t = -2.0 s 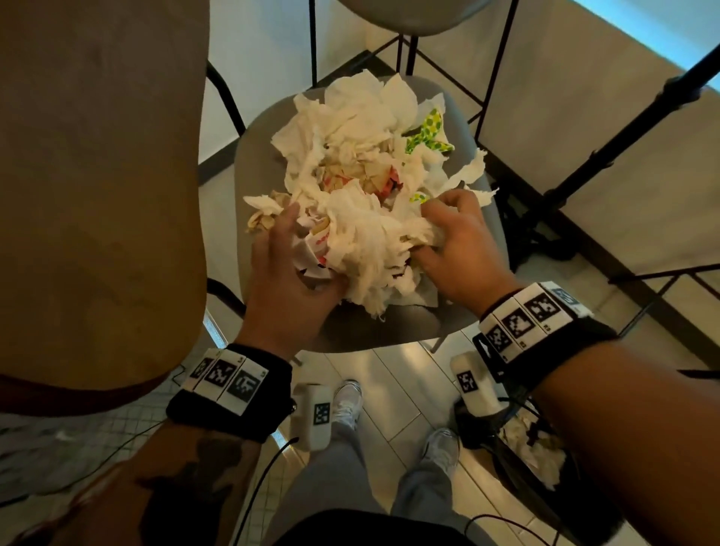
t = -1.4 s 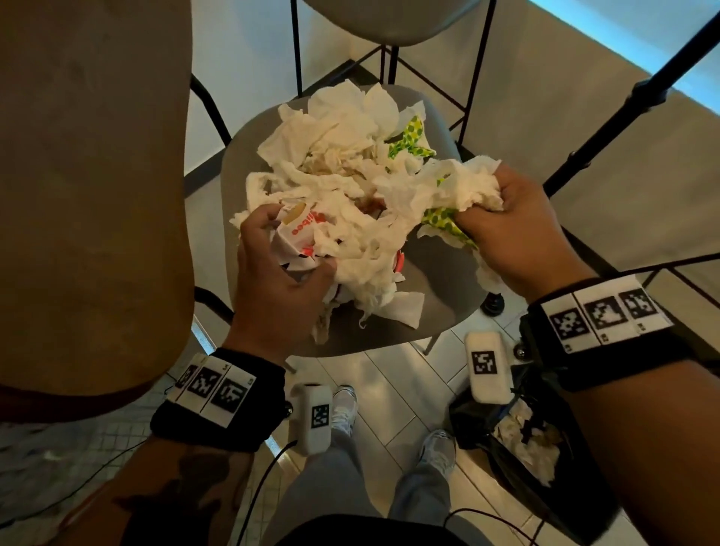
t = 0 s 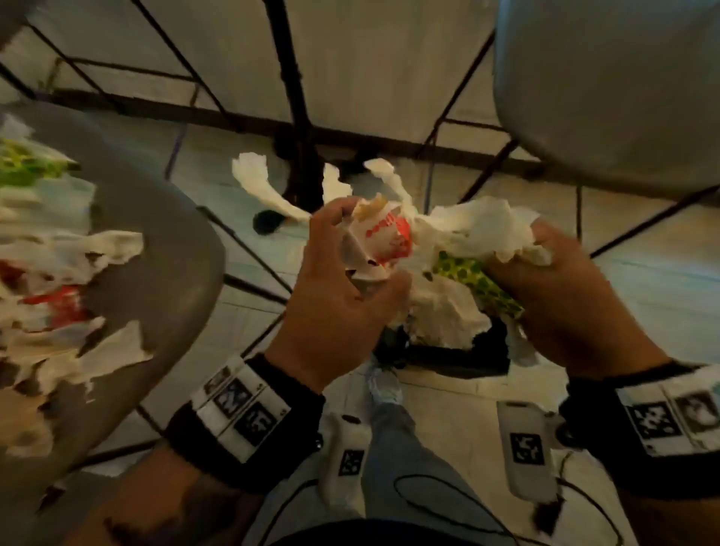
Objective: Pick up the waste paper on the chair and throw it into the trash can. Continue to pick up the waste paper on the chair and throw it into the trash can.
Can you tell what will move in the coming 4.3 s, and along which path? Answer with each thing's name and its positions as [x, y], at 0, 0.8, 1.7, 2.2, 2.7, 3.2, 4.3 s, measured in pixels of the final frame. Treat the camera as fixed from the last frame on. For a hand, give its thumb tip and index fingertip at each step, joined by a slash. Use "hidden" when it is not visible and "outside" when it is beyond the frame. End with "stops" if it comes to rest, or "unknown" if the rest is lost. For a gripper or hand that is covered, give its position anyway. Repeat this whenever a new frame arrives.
crumpled red and white paper: [377, 236] [437, 306] hidden hidden hidden hidden hidden
tissue bunch with crushed green cup: [472, 253] [472, 317] hidden hidden hidden hidden hidden
brown and white napkin bunch: [25, 414] [25, 414] [25, 414] [40, 398] [36, 364] [29, 364] [400, 294]
white tissues with red scrap: [62, 326] [62, 326] [62, 326] [62, 326] [46, 333] outside [500, 316]
left hand: [406, 271]/[363, 209] [451, 341]/[428, 295] [185, 400]/[181, 364] [53, 428]/outside [22, 377]/outside outside [400, 314]/[393, 308]
right hand: [469, 253]/[468, 231] [477, 328]/[490, 320] [302, 323]/[306, 314] [12, 435]/outside [48, 351]/outside outside [494, 319]/[501, 299]

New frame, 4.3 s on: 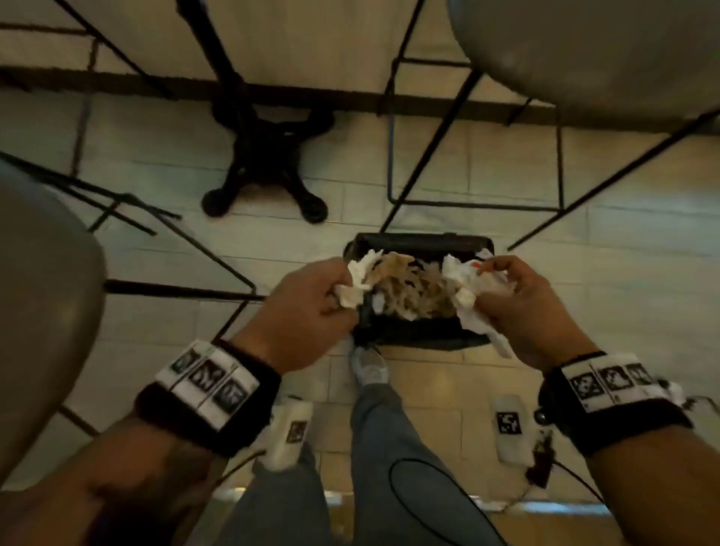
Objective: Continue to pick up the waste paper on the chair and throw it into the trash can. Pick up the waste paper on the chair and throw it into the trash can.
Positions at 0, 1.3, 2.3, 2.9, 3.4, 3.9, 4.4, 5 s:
small beige and white paper wad: outside outside outside outside outside [185, 198] [408, 271] hidden
crumpled white tissue bunch: outside outside outside outside outside [400, 239] [461, 295] hidden
left hand: [351, 309]/[340, 303] [177, 301]/[181, 273] outside outside outside [188, 212]/[166, 232] [417, 282]/[418, 283] [396, 271]/[371, 263]
right hand: [467, 299]/[475, 274] [320, 253]/[318, 249] outside outside outside [424, 251]/[421, 229] [462, 296]/[465, 293] [461, 294]/[461, 298]

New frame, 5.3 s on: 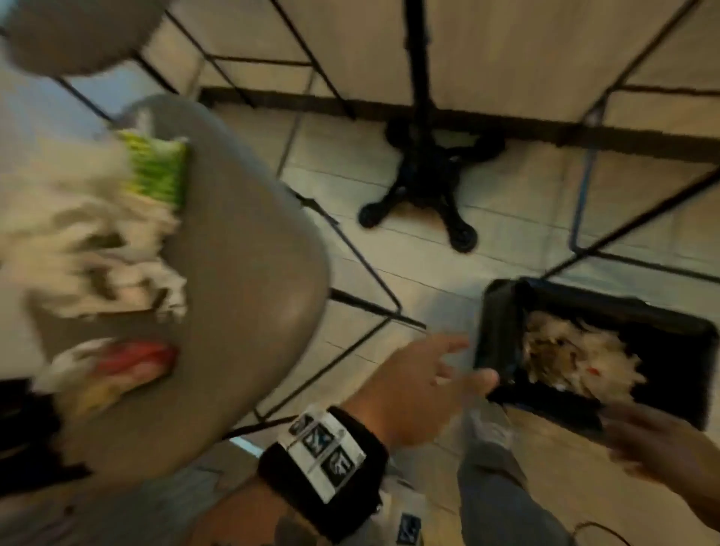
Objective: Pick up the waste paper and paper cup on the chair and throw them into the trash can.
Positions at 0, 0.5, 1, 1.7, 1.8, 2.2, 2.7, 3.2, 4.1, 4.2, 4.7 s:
crumpled red and brown wrapper: [118, 369] outside [133, 364] [91, 349] [196, 331] [561, 324] [600, 358] hidden hidden hidden hidden
flattened green dotted cup with tissue: [155, 169] [155, 169] [157, 168] [334, 232] [441, 256] [676, 374] [633, 375] [599, 374] stops
green dotted paper cup: hidden hidden hidden hidden hidden hidden hidden hidden hidden [44, 230] [76, 246]
white tissues with paper card: [112, 276] [112, 276] [112, 276] [112, 276] [112, 276] [112, 276] [112, 276] [112, 276] [112, 276] [103, 281] [218, 255]
left hand: [503, 374]/[482, 342] [65, 395]/[28, 343] [169, 366]/[137, 327] [146, 348]/[110, 325] [253, 338]/[213, 321] [585, 351]/[572, 328] [613, 375]/[557, 310] [541, 362]/[512, 320] [85, 333]/outside [89, 334]/outside [137, 283]/[27, 235]
right hand: [603, 423]/[599, 423] [152, 247]/[158, 193] [158, 240]/[143, 190] [281, 295]/[285, 270] [396, 325]/[399, 296] [686, 394]/[684, 373] [648, 360]/[652, 370] [607, 387]/[604, 391] [63, 320]/[38, 210] [93, 301]/[76, 242] [202, 277]/[199, 267]

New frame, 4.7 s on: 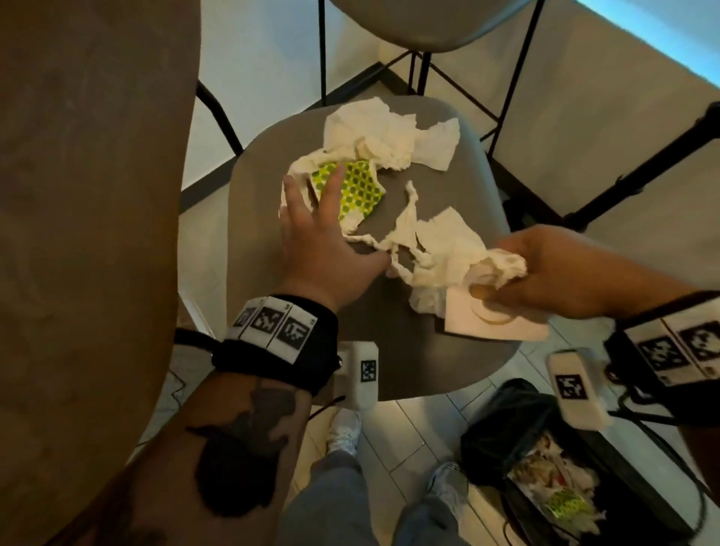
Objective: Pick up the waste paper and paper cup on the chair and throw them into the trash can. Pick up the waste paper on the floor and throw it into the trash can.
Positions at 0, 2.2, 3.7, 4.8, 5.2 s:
green dotted paper cup: [349, 188] [605, 388] [541, 458] stops
white tissues with paper card: [472, 276] outside [583, 491] stops
left hand: [391, 251]/[339, 165] outside unknown
right hand: [477, 295]/[483, 288] outside unknown

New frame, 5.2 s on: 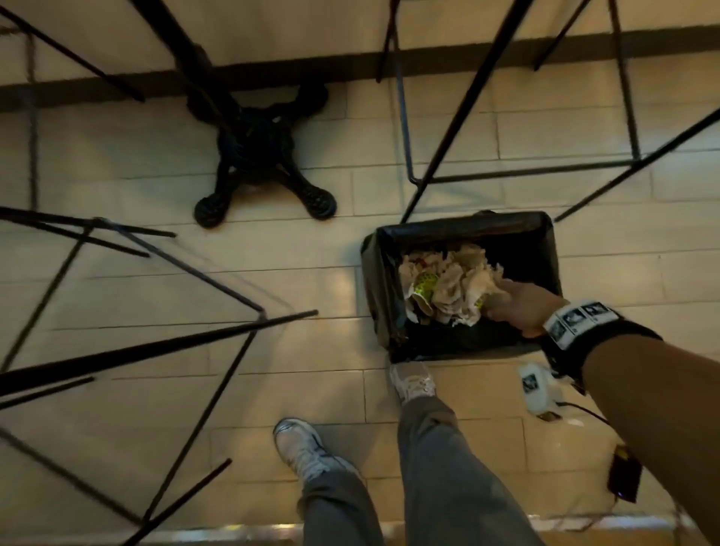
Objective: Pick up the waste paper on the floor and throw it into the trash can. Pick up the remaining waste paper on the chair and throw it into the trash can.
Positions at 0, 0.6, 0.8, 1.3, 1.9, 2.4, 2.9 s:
loose white tissue: outside outside outside outside [94, 221] [527, 346] [511, 307]
twisted white tissue strips: outside outside outside outside outside outside [439, 298]

